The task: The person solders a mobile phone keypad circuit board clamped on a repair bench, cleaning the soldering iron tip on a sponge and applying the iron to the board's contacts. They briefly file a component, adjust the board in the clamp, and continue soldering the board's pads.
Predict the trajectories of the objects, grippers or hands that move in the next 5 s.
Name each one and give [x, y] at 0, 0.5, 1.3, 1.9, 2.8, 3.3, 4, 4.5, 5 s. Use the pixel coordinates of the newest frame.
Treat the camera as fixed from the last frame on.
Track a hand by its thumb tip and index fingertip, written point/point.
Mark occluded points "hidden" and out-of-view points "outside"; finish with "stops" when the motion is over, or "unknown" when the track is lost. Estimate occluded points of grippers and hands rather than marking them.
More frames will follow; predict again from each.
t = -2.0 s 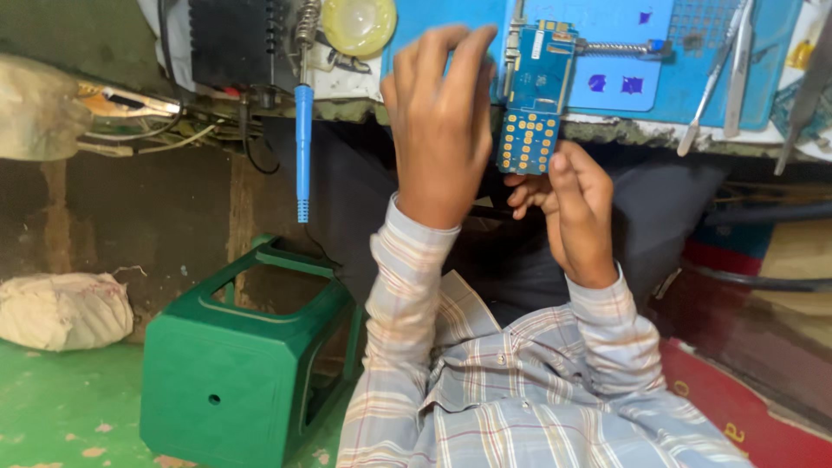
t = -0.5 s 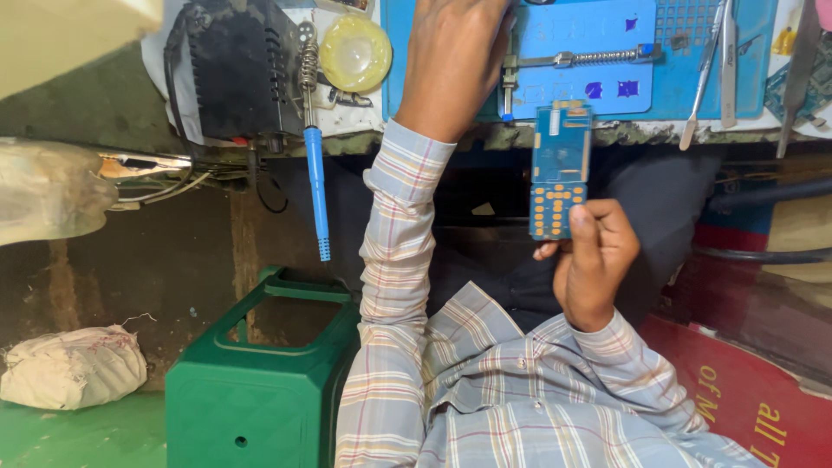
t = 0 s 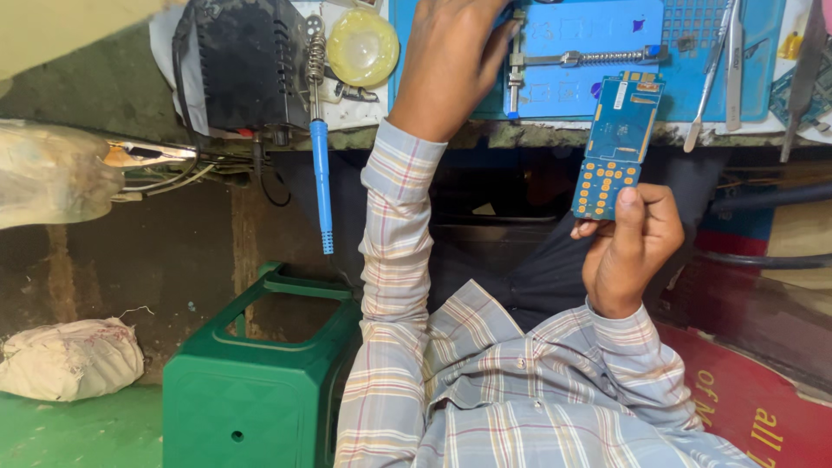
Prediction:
blue keypad circuit board: [616, 147] [617, 146] [558, 69] [555, 64] [548, 63] [555, 66] [551, 66] [546, 60] [544, 62]
right hand: [631, 191]/[620, 197] [632, 190]/[621, 197] [578, 107]/[571, 116] [570, 96]/[581, 58] [572, 109]/[576, 62] [586, 88]/[591, 55] [574, 69]/[586, 57] [575, 67]/[583, 51] [569, 64]/[579, 50]

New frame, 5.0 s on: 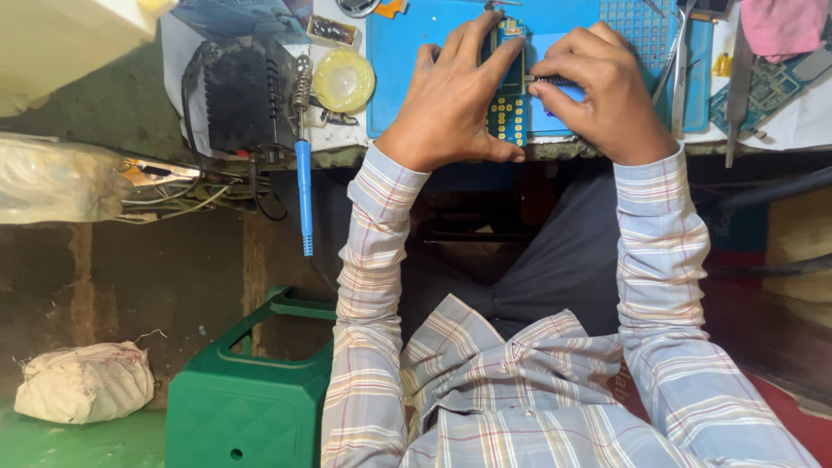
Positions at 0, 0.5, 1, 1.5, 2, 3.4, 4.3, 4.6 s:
blue keypad circuit board: [511, 88] [488, 88] stops
blue circuit board clamp with spring screw: [539, 82] [543, 83] [543, 82] [542, 81] [540, 83] [535, 83] [563, 83] [562, 82]
left hand: [511, 162]/[517, 36] [454, 143]/[400, 28] [493, 167]/[470, 150] [498, 166]/[472, 113] [482, 173]/[463, 152] [464, 169]/[454, 145] [550, 79]/[552, 71] [557, 77]/[554, 72]
right hand: [533, 89]/[540, 77] [603, 84]/[604, 65] [607, 79]/[606, 70] [592, 89]/[602, 73] [585, 91]/[600, 69] [571, 83]/[582, 78] [572, 80]/[575, 68] [576, 79]/[578, 70]

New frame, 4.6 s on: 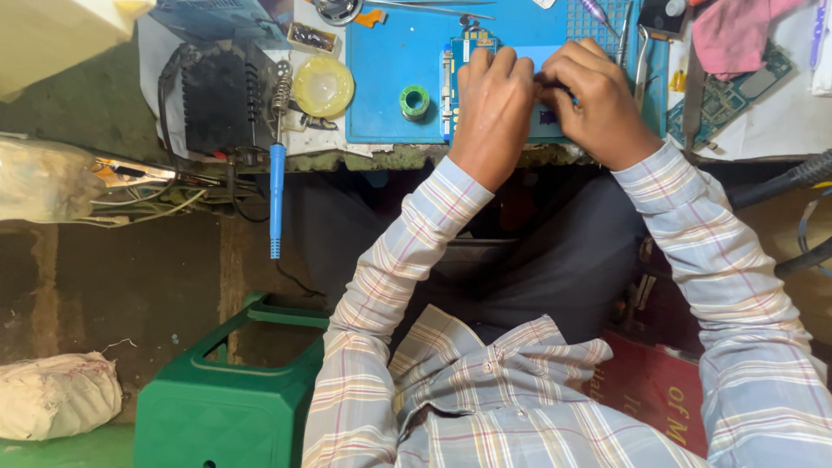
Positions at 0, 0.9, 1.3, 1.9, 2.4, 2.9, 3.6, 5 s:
blue circuit board clamp with spring screw: [533, 94] [509, 92] [510, 93] [491, 114] stops
blue soldering iron: [277, 174] [277, 174] [277, 174] [277, 174] [326, 213] [389, 32] [385, 35] [376, 49]
left hand: [529, 89]/[526, 84] [432, 175]/[422, 152] [481, 189]/[478, 165] [501, 216]/[493, 206] [481, 206]/[474, 194] [498, 215]/[493, 193] [499, 221]/[496, 198] [500, 223]/[496, 196]
right hand: [548, 91]/[548, 82] [546, 102]/[549, 81] [549, 111]/[553, 86] [470, 159]/[470, 142] [338, 225]/[330, 202] [396, 16]/[400, 28] [395, 25]/[400, 39] [383, 39]/[393, 48]

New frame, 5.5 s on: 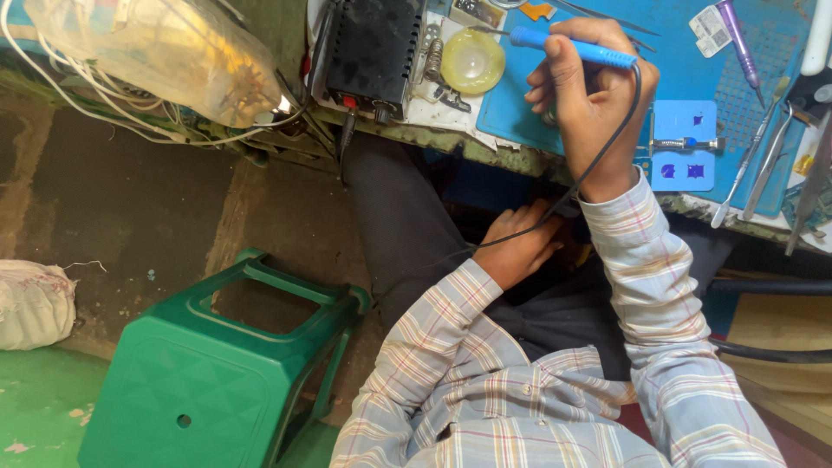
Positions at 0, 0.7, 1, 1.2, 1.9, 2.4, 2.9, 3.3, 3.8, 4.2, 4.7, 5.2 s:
blue soldering iron: [546, 42] [586, 54] [625, 61] [629, 75] [591, 111] [579, 104] [578, 105] [576, 105] [575, 104] [573, 106] [566, 109] [578, 114]
round yellow flux dish: [472, 61] [472, 61] [472, 61] [473, 53] [492, 102] [494, 95] stops
left hand: [556, 249]/[558, 225] [570, 315]/[573, 286] [502, 159]/[499, 140] [484, 91]/[471, 63] [504, 148]/[499, 125] [508, 148]/[502, 118] [508, 150]/[505, 118] [506, 148]/[504, 118] [505, 143]/[502, 116] stops
right hand: [554, 39]/[551, 44] [602, 56]/[602, 50] [648, 66]/[640, 63] [649, 83]/[643, 77] [615, 104]/[610, 114] [593, 99]/[595, 108] [591, 96]/[589, 107] [589, 96]/[589, 109] [586, 99]/[585, 111] [582, 98]/[583, 113] [577, 103]/[576, 115] [593, 110]/[592, 120]

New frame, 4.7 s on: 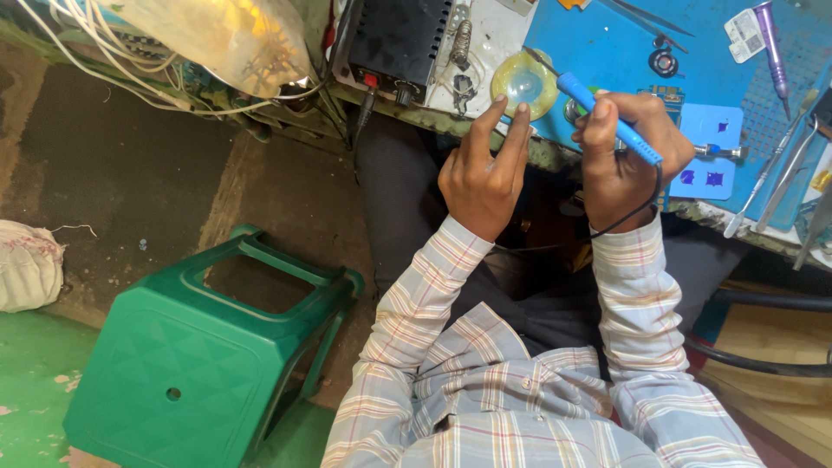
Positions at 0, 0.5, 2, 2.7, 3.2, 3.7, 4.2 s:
right hand: [604, 100]/[601, 112] [621, 108]/[616, 118] [622, 101]/[615, 106] [612, 108]/[607, 115] [620, 105]/[614, 115] [611, 106]/[607, 116] [604, 108]/[600, 117]

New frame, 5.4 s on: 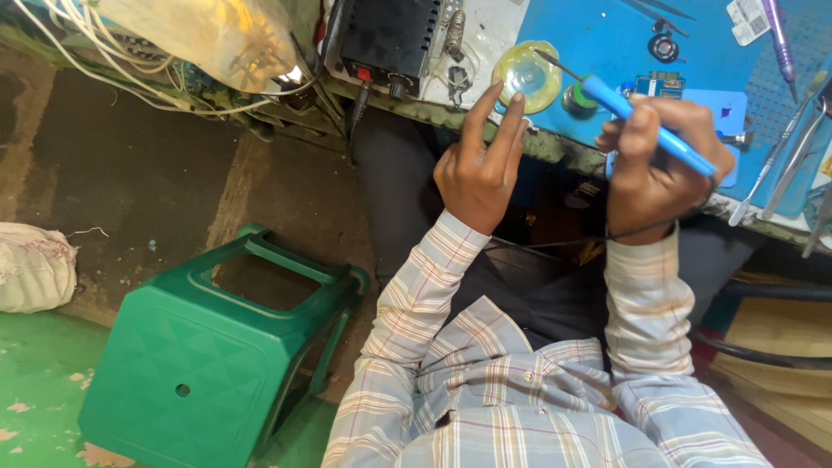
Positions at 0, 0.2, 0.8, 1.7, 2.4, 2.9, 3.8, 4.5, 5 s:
blue keypad circuit board: [662, 86] [662, 86] [662, 86] [662, 86] [635, 140] stops
blue soldering iron: [623, 110] [655, 145] [707, 164] [757, 224] [731, 146] [731, 138] stops
round yellow flux dish: [526, 78] [534, 81] [542, 62] stops
left hand: [521, 123]/[516, 94] [522, 126]/[514, 92] [515, 137]/[504, 112] [567, 196]/[568, 184] [594, 205]/[600, 214] [597, 209]/[605, 214] stops
right hand: [644, 115]/[640, 111] [684, 156]/[683, 144] [755, 204]/[728, 181] [818, 266]/[769, 236] [787, 148]/[746, 153] [784, 139]/[739, 146] [787, 138]/[743, 146] [789, 140]/[747, 152] [782, 136]/[743, 147]

